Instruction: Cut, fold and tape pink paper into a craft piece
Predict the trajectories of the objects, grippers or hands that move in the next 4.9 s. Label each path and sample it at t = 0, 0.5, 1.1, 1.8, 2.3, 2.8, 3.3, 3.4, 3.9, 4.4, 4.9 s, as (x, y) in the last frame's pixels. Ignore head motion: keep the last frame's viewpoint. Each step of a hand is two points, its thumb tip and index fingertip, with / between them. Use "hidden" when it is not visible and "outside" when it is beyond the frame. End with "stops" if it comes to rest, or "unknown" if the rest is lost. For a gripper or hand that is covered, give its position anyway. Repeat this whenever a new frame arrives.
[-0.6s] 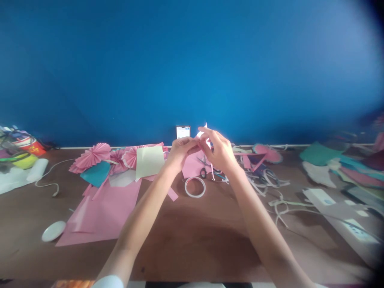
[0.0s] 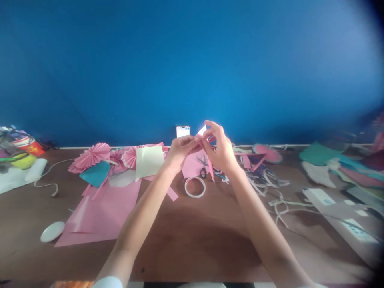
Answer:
right hand: (205, 141)/(204, 122) (206, 139)/(208, 118) (204, 140)/(201, 122) (205, 140)/(200, 125) (206, 140)/(204, 132) (204, 139)/(204, 130) (206, 139)/(204, 133) (206, 139)/(204, 134) (205, 140)/(205, 138) (206, 140)/(207, 133) (206, 140)/(205, 135)

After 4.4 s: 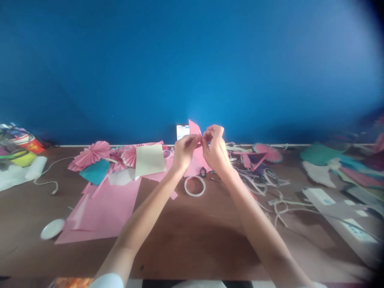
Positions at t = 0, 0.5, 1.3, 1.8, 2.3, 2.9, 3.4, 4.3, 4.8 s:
pink paper square with taped edge: (196, 130) (197, 129) (194, 129) (200, 131) (203, 134) (201, 135) (198, 135) (202, 133) (205, 135)

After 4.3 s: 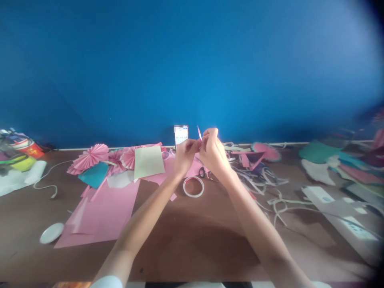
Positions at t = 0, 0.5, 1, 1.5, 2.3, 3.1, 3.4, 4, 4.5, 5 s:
pink paper square with taped edge: (200, 134) (202, 137) (198, 166) (199, 177) (198, 168) (205, 171) (206, 170) (205, 172) (203, 169) (205, 173)
left hand: (200, 141)/(202, 145) (197, 140)/(199, 146) (195, 143)/(195, 149) (197, 145)/(195, 153) (201, 149)/(195, 142) (199, 145)/(203, 146) (201, 144)/(203, 146) (199, 143)/(199, 147) (198, 144)/(199, 142) (198, 144)/(196, 143)
right hand: (204, 144)/(203, 136) (204, 144)/(202, 137) (204, 140)/(202, 129) (200, 146)/(200, 137) (206, 143)/(205, 132) (204, 140)/(208, 128) (206, 141)/(209, 129) (206, 140)/(209, 128) (205, 138)/(210, 127) (202, 143)/(205, 130)

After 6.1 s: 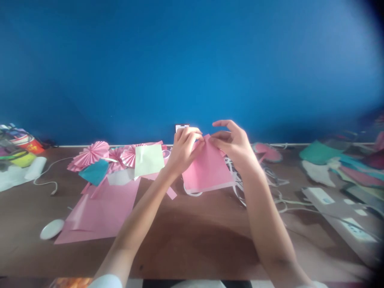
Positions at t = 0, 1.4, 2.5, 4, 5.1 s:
pink paper square with taped edge: (208, 168) (207, 164) (200, 170) (190, 164) (195, 171)
left hand: (204, 143)/(202, 142) (203, 142)/(202, 139) (204, 145)/(204, 149) (197, 149)/(197, 150) (162, 152)/(159, 149)
right hand: (210, 139)/(213, 126) (215, 136)/(217, 123) (209, 144)/(201, 139) (202, 146)/(201, 142) (207, 157)/(204, 154)

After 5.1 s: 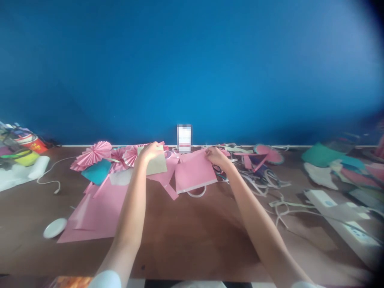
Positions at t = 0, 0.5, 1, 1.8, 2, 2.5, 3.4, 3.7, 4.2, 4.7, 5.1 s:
pink paper square with taped edge: (195, 171) (186, 182) stops
pale green paper square: (154, 162) (152, 160) (154, 154) (177, 141) (184, 137) (176, 130) (170, 127) (168, 124) stops
black-handled scissors: hidden (207, 163) (208, 163) (208, 162) (209, 159) (207, 147) (209, 141) (203, 147) (198, 145) stops
left hand: (163, 152)/(159, 150) (151, 158)/(139, 145) (151, 149)/(148, 149) (172, 133)/(168, 137) (178, 138)/(173, 137) (171, 133)/(171, 133) (167, 129)/(165, 129) stops
right hand: (207, 158)/(204, 155) (215, 164)/(216, 165) (211, 169)/(210, 158) (212, 166)/(210, 159) (213, 163)/(211, 157) (210, 153)/(207, 147) (207, 151)/(205, 148) (200, 158)/(200, 154) (196, 156)/(195, 151) (196, 153)/(195, 150) (196, 153)/(195, 150)

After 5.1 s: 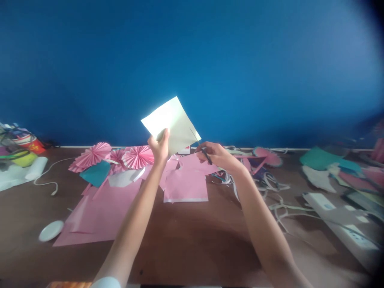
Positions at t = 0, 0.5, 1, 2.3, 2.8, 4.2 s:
pale green paper square: (172, 126) (169, 125) (169, 125) (178, 128) (186, 132) (191, 136)
black-handled scissors: (200, 147) (200, 145) (199, 144) (203, 141) (208, 139) (209, 139)
left hand: (168, 129)/(166, 130) (166, 129)/(164, 129) (166, 129)/(164, 130) (176, 132)/(172, 132) (185, 134)/(183, 135) (190, 138)/(188, 139)
right hand: (198, 155)/(197, 152) (197, 154)/(196, 151) (197, 153)/(195, 150) (199, 150)/(199, 146) (202, 147)/(203, 145) (203, 145)/(203, 143)

